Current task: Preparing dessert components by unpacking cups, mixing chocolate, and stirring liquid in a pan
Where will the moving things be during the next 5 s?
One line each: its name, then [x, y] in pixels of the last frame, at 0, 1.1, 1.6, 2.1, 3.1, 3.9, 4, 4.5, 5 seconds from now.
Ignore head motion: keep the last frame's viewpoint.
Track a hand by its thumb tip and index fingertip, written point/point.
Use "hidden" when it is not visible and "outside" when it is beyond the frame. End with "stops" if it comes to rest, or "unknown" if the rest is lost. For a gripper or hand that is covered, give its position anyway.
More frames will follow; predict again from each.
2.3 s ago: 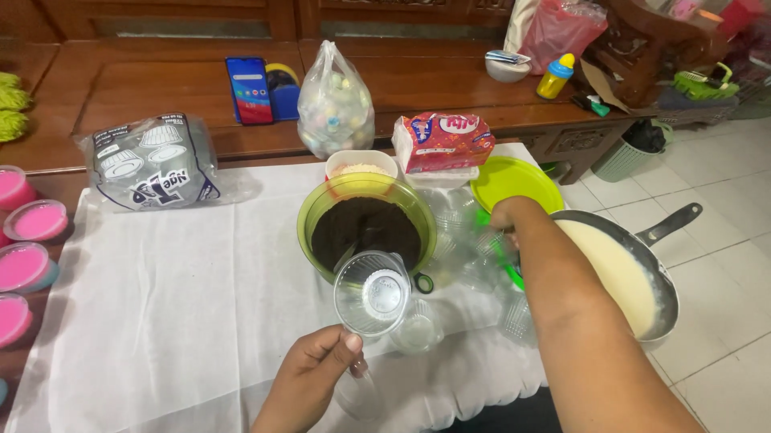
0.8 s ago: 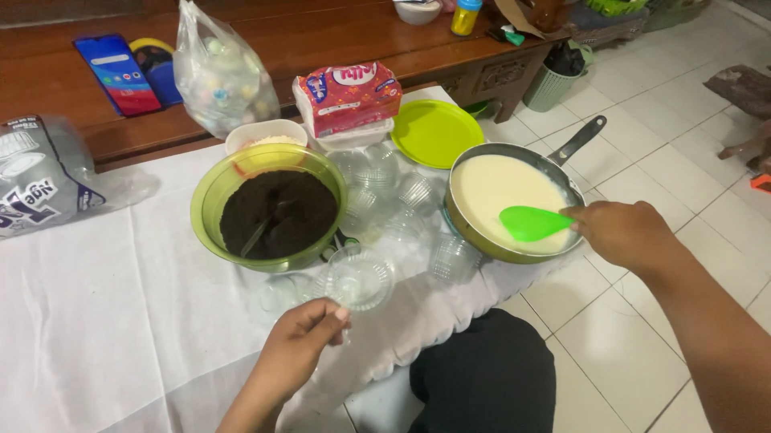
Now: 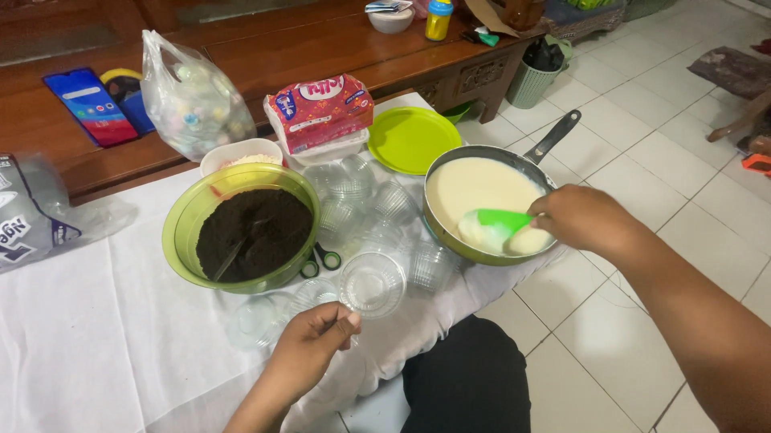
clear plastic cup with hinged lid: [372, 284] [372, 293] [376, 297] [372, 299] [375, 302] [378, 307] stops
green plastic spoon: [508, 221] [485, 210] [515, 229] [520, 217] [514, 199] [502, 220] [513, 219] [475, 205] [489, 218]
left hand: [356, 319]/[359, 337] [354, 332]/[356, 348] [358, 336]/[359, 352] [354, 340]/[357, 354] [356, 344]/[359, 359] [360, 348]/[361, 362] [361, 348]/[362, 362] [363, 349]/[365, 361] [360, 350]/[357, 367]
right hand: [540, 223]/[540, 222] [509, 209]/[509, 206] [540, 214]/[539, 217] [555, 212]/[549, 215] [543, 201]/[541, 197] [523, 212]/[524, 212] [535, 209]/[536, 211] [498, 192]/[498, 189] [507, 207]/[510, 207]

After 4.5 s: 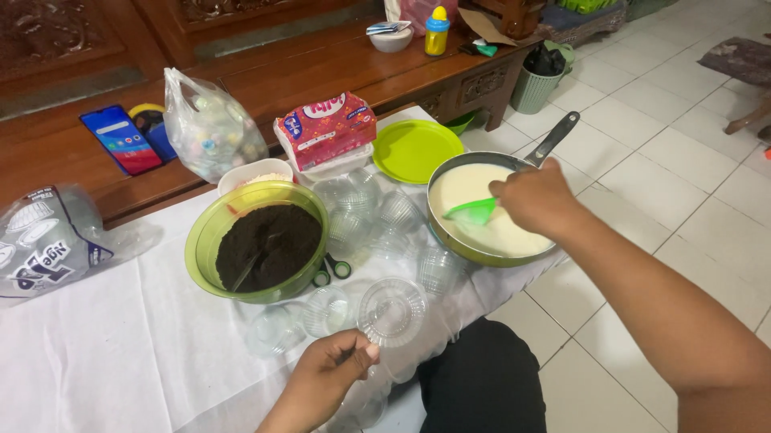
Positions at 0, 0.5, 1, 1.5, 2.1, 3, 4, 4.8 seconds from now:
green plastic spoon: [479, 209] [494, 222] [526, 219] [473, 206] [536, 220] [477, 203] [500, 195] [541, 222]
right hand: [501, 196]/[501, 193] [511, 210]/[515, 210] [552, 209]/[550, 218] [497, 199]/[498, 207] [556, 205]/[558, 217] [503, 193]/[505, 203] [529, 191]/[529, 195] [569, 212]/[563, 214]

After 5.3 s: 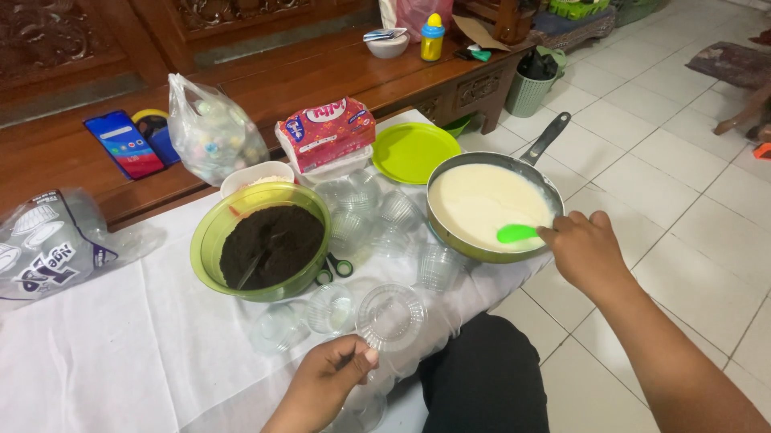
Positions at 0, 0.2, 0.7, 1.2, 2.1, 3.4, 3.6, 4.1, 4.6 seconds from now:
clear plastic cup with hinged lid: [390, 318] [373, 313] [332, 356] [252, 275] [187, 323] [210, 297] stops
green plastic spoon: [525, 233] [527, 233] [545, 232] stops
metal spoon: [251, 269] [251, 269] [251, 269] hidden hidden [301, 222] [314, 238] [311, 223] [307, 223]
left hand: [375, 358]/[372, 372] [358, 355]/[360, 367] [299, 378]/[288, 396] [201, 310]/[208, 277] [126, 312]/[176, 290] [138, 284]/[206, 268] [138, 284]/[197, 271] stops
right hand: [557, 242]/[545, 230] [555, 237]/[542, 222] [326, 322]/[306, 309] [277, 250]/[266, 249] [262, 255]/[265, 252] [324, 210]/[324, 207] [321, 232]/[319, 230] [328, 219]/[332, 220] [328, 216]/[329, 212]

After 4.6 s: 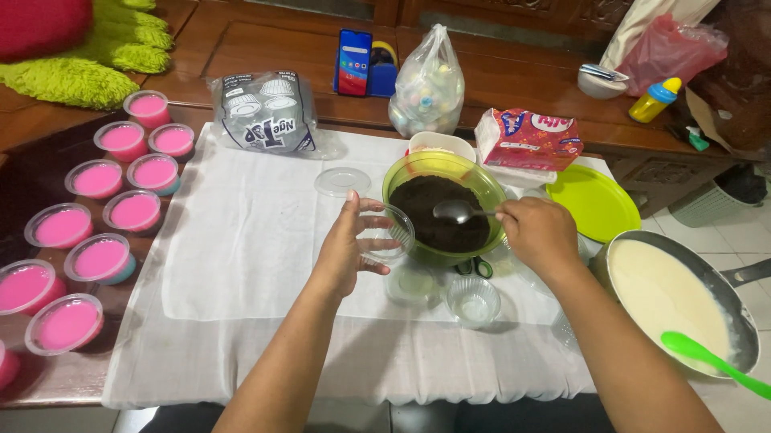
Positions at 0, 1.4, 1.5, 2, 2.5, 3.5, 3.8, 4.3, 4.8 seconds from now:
metal spoon: [470, 213] [473, 214] [470, 210] [469, 232] [470, 221] [483, 225] [489, 221] [485, 220] [477, 229]
left hand: [351, 190]/[382, 206] [360, 207]/[388, 200] [362, 210]/[388, 200] [358, 207]/[383, 196] [356, 206]/[382, 198] [350, 200]/[376, 197] stops
right hand: [502, 219]/[502, 216] [496, 216]/[495, 216] [498, 215]/[499, 212] [491, 238]/[491, 238] [489, 227]/[483, 224] [508, 235]/[502, 231] [512, 232]/[507, 229] [510, 229]/[511, 228] [496, 236]/[492, 235]

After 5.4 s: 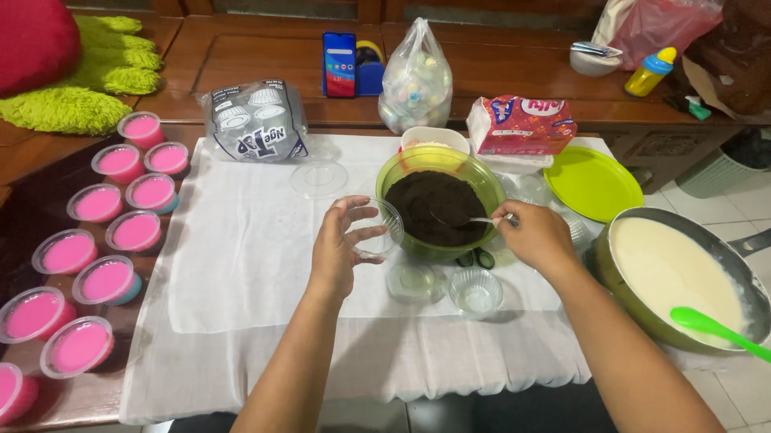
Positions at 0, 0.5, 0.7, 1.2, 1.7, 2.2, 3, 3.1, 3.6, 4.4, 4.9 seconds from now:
clear plastic cup with hinged lid: [373, 229] [387, 235] [395, 240] [398, 249] [407, 252] [408, 279] [402, 230] [400, 228] [399, 229] [412, 317] [407, 297]
metal spoon: [475, 219] [463, 208] [432, 225] [423, 229] [430, 241] [427, 264] [429, 238] [427, 237] [430, 234] [426, 293] [428, 281]
left hand: [341, 202]/[367, 199] [358, 205]/[384, 205] [365, 207]/[394, 208] [371, 215]/[403, 213] [380, 221]/[410, 219] [401, 236]/[421, 243] [423, 266]/[373, 192] [432, 272]/[376, 195] [408, 254]/[372, 199] [414, 262]/[444, 314] [395, 248]/[430, 275]
right hand: [502, 225]/[497, 223] [499, 210]/[494, 205] [468, 221]/[464, 217] [462, 225]/[473, 220] [465, 240]/[470, 238] [462, 245]/[468, 239] [464, 238]/[468, 235] [463, 237]/[467, 235] [471, 235]/[475, 235] [446, 269]/[456, 265] [454, 260]/[459, 252]

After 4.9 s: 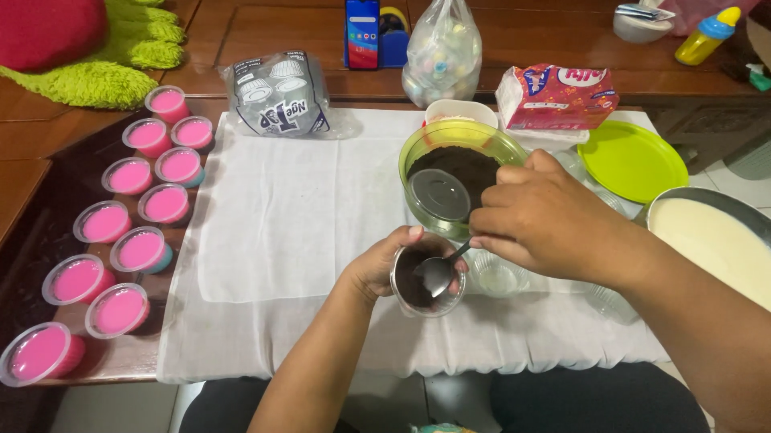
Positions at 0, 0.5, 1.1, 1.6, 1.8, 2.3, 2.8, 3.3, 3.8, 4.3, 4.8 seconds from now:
clear plastic cup with hinged lid: [428, 277] [425, 243] [427, 213] [418, 214] [418, 218] [422, 215] [417, 235] [432, 259] [436, 235] [413, 219] [409, 111]
metal spoon: [451, 261] [453, 238] [456, 215] [468, 195] [502, 174] [517, 168] [486, 179] [455, 250] [461, 222] [474, 193] [500, 205]
left hand: [416, 226]/[452, 254] [397, 204]/[446, 214] [391, 199]/[423, 179] [379, 179]/[422, 186] [385, 196]/[422, 181] [398, 219]/[410, 180] [393, 187]/[432, 216] [427, 203]/[454, 248] [403, 203]/[439, 204] [376, 180]/[412, 186] [362, 61]/[409, 83]
right hand: [478, 240]/[484, 232] [486, 225]/[497, 220] [495, 207]/[504, 206] [515, 196]/[520, 196] [543, 176]/[556, 180] [549, 168]/[564, 169] [538, 175]/[558, 171] [483, 227]/[494, 216] [488, 214]/[509, 207] [523, 191]/[531, 193] [530, 212]/[526, 210]

